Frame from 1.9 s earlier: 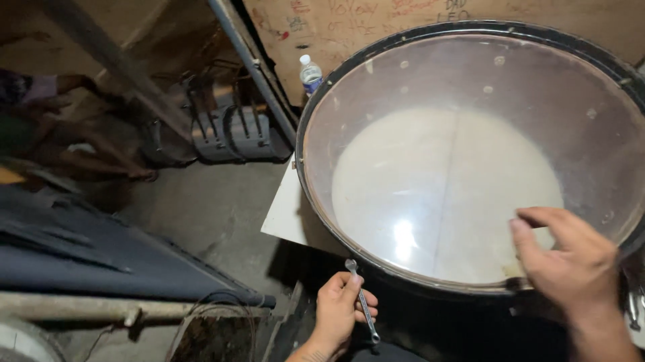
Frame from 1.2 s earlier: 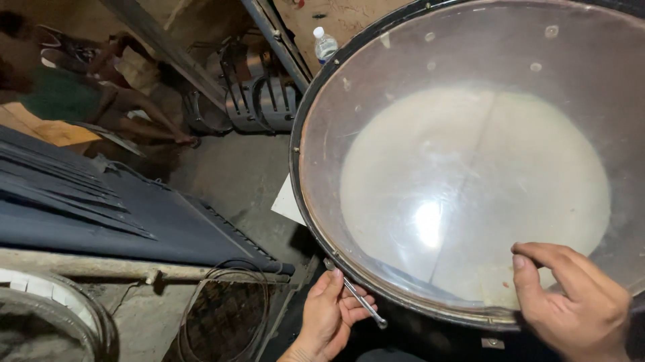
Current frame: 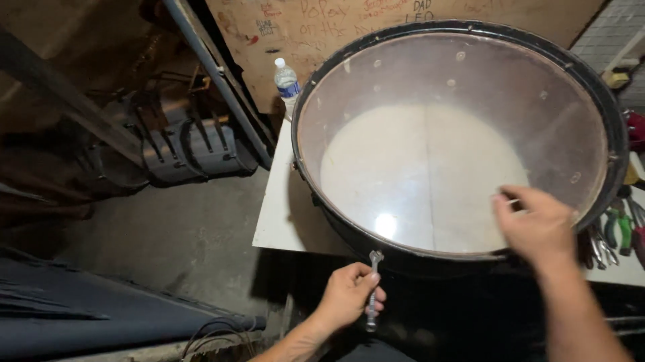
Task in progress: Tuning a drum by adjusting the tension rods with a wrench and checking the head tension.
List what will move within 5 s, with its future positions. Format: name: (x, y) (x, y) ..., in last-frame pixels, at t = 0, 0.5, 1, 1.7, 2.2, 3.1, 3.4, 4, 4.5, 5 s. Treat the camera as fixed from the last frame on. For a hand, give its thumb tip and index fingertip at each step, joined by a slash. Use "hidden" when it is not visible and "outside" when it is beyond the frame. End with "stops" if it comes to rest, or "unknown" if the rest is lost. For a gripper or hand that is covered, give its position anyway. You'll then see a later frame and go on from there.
silver combination wrench: (373, 291) (371, 290) (328, 241) (291, 193) (283, 170) (415, 326) (425, 322) (381, 271) (423, 320) (385, 284)
large black drum with clear head: (456, 149) (456, 149) (456, 149) (436, 160) (416, 152) (435, 148) stops
left hand: (377, 274)/(375, 282) (382, 271)/(374, 278) (345, 247)/(333, 256) (310, 198)/(301, 189) (298, 171)/(290, 167) (412, 303)/(411, 308) (413, 303)/(415, 303) (398, 272)/(381, 276) (414, 294)/(412, 300) (399, 283)/(397, 286)
right hand: (500, 199)/(505, 188) (497, 199)/(498, 193) (552, 184)/(560, 173) (513, 263)/(533, 247) (489, 285)/(519, 252) (535, 282)/(542, 263) (558, 274)/(588, 251) (609, 250)/(630, 237) (525, 189)/(530, 175) (500, 209)/(502, 199)

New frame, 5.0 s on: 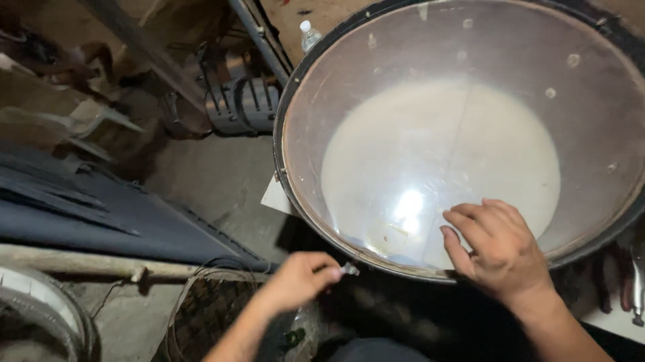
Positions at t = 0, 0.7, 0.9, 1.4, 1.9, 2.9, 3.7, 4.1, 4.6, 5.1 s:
silver combination wrench: (328, 271) (371, 307) (374, 308) (317, 279) (367, 312) (329, 307) (308, 257) (326, 296) (314, 276) (328, 301)
left hand: (340, 274)/(341, 276) (361, 285)/(359, 292) (362, 281)/(360, 291) (335, 276)/(333, 276) (362, 282)/(356, 292) (336, 286)/(335, 289) (318, 262)/(322, 260) (331, 277)/(333, 281) (327, 274)/(322, 278) (334, 279)/(332, 286)
right hand: (445, 228)/(448, 218) (450, 233)/(451, 224) (451, 233)/(451, 224) (447, 231)/(447, 222) (448, 227)/(449, 220) (418, 235)/(430, 249) (399, 237)/(415, 217) (381, 234)/(408, 213) (388, 227)/(412, 216) (388, 228)/(412, 217)

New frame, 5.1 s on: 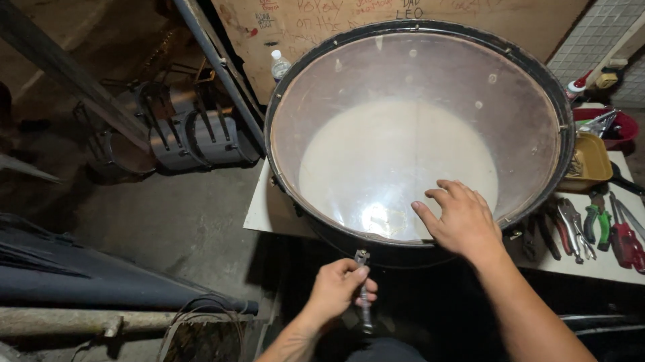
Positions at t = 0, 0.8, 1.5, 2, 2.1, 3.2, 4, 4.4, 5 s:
silver combination wrench: (365, 292) (334, 263) (338, 262) (363, 290) (379, 289) (365, 299) (348, 268) (335, 264) (387, 288)
left hand: (366, 269)/(364, 276) (347, 259)/(345, 262) (352, 260)/(354, 266) (364, 271)/(365, 276) (375, 268)/(377, 273) (365, 301)/(367, 300) (360, 265)/(355, 268) (342, 263)/(342, 267) (380, 270)/(378, 279)

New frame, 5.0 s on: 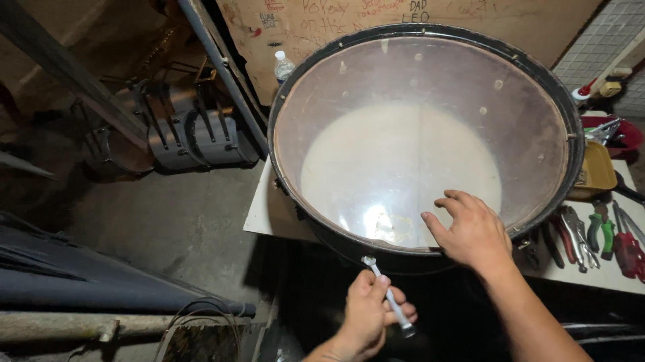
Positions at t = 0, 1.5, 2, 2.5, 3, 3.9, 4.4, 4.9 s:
silver combination wrench: (389, 296) (338, 253) (385, 294) (342, 253) (382, 295) (366, 293) (357, 296) (337, 264)
left hand: (382, 277)/(380, 286) (351, 257)/(344, 255) (379, 276)/(379, 283) (353, 257)/(343, 253) (378, 275)/(378, 282) (369, 276)/(370, 283) (371, 274)/(366, 283) (353, 269)/(336, 271)

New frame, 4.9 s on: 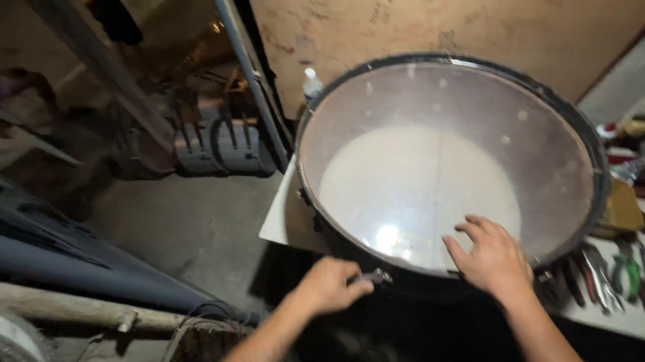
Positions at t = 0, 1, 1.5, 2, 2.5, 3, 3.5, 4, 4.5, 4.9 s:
silver combination wrench: (355, 280) (336, 233) (313, 227) (320, 229) (308, 235) (307, 185) (324, 253) (360, 273) (326, 231) (344, 276)
large black drum with clear head: (450, 174) (450, 174) (450, 174) (448, 177) (448, 191) (448, 171) (458, 169) stops
left hand: (370, 285)/(353, 286) (352, 232)/(343, 199) (338, 231)/(311, 214) (345, 230)/(318, 214) (330, 238)/(313, 219) (322, 191)/(316, 179) (329, 251)/(335, 252) (356, 253)/(359, 258) (340, 237)/(318, 234) (344, 259)/(348, 262)
right hand: (448, 239)/(458, 229) (449, 238)/(459, 227) (517, 205)/(532, 191) (576, 224)/(582, 195) (573, 263)/(568, 239) (524, 233)/(549, 224) (457, 220)/(468, 205) (449, 221)/(455, 209) (446, 223)/(452, 213) (444, 224)/(450, 214)

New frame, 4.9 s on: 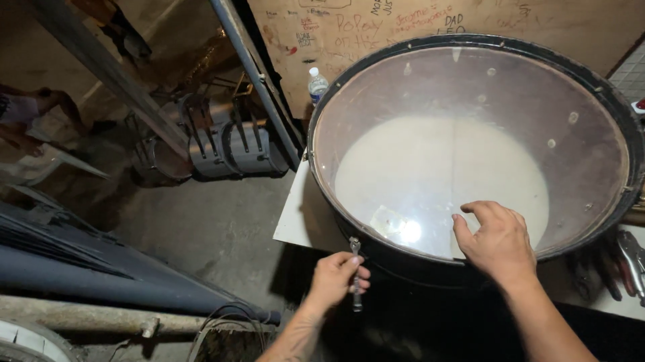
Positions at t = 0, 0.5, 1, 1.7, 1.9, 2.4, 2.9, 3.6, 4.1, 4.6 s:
silver combination wrench: (357, 276) (336, 250) (350, 276) (347, 272) (333, 236) (351, 271) (361, 274) (327, 257) (362, 276) (383, 265)
left hand: (356, 258)/(360, 261) (349, 246)/(350, 251) (355, 260)/(358, 265) (358, 251)/(358, 257) (350, 244)/(332, 241) (355, 256)/(360, 263) (361, 251)/(365, 259) (338, 253)/(334, 252) (361, 260)/(365, 263) (370, 250)/(374, 259)
right hand: (458, 219)/(464, 209) (459, 220)/(463, 212) (457, 218)/(463, 212) (458, 218)/(462, 213) (455, 219)/(460, 214) (455, 220)/(460, 215) (458, 222)/(462, 212) (473, 226)/(462, 216) (462, 229)/(456, 217) (461, 227)/(458, 216)

